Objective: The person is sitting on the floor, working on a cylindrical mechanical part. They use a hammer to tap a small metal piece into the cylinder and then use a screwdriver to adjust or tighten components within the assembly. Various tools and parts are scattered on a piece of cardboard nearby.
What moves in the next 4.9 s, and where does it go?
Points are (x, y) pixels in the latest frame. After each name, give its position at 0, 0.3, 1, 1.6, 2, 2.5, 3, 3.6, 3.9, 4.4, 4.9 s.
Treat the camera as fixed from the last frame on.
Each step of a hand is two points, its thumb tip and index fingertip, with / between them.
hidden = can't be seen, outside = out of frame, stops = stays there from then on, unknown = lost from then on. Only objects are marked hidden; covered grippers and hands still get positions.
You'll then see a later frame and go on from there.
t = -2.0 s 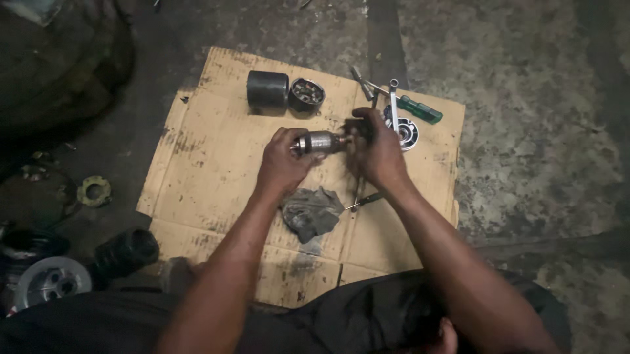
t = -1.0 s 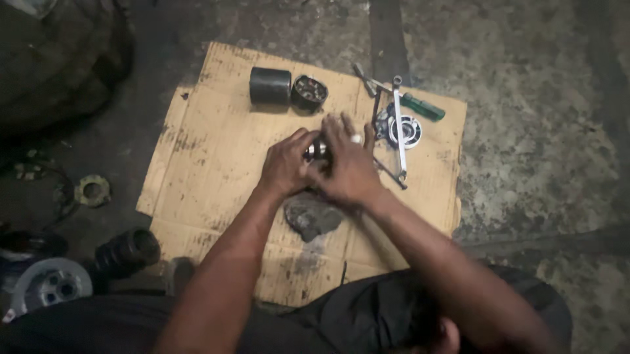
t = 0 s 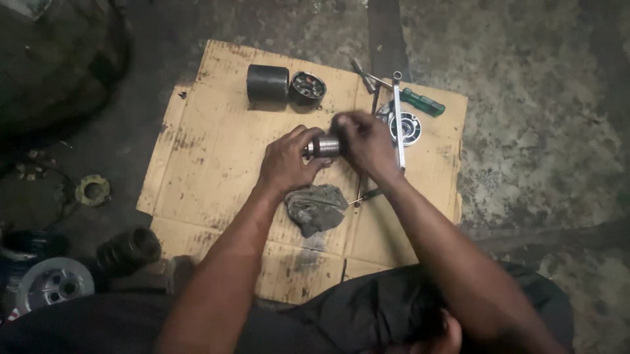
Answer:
small dark piece of sandpaper: (340, 128) (339, 153) (329, 120) (323, 131) (327, 123) (345, 126) (336, 127) (339, 116) (332, 140) (328, 125) (325, 111)
right hand: (342, 119)/(339, 118) (342, 138)/(344, 133) (323, 115)/(328, 111) (323, 122)/(328, 120) (325, 116)/(332, 117) (341, 121)/(348, 119) (332, 121)/(342, 121) (331, 112)/(339, 115) (328, 136)/(336, 136) (324, 111)/(330, 112) (321, 108)/(330, 109)

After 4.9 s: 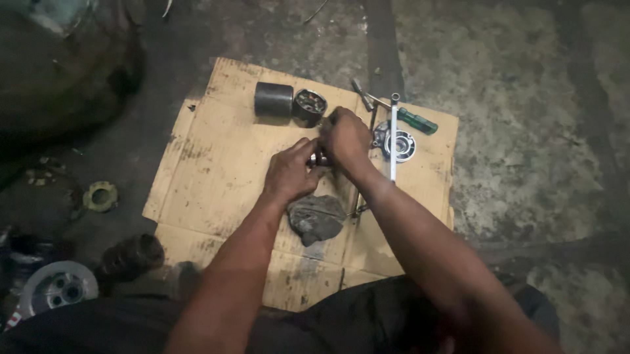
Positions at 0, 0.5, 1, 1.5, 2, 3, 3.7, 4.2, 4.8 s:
small dark piece of sandpaper: (328, 124) (334, 154) (341, 148) (336, 147) (330, 147) hidden hidden hidden hidden
right hand: (324, 122)/(332, 122) (333, 143)/(341, 144) (342, 143)/(346, 142) (315, 149)/(323, 144) (326, 138)/(334, 137) (320, 137)/(329, 135) (322, 122)/(331, 123) (324, 130)/(332, 132) (327, 142)/(331, 138)

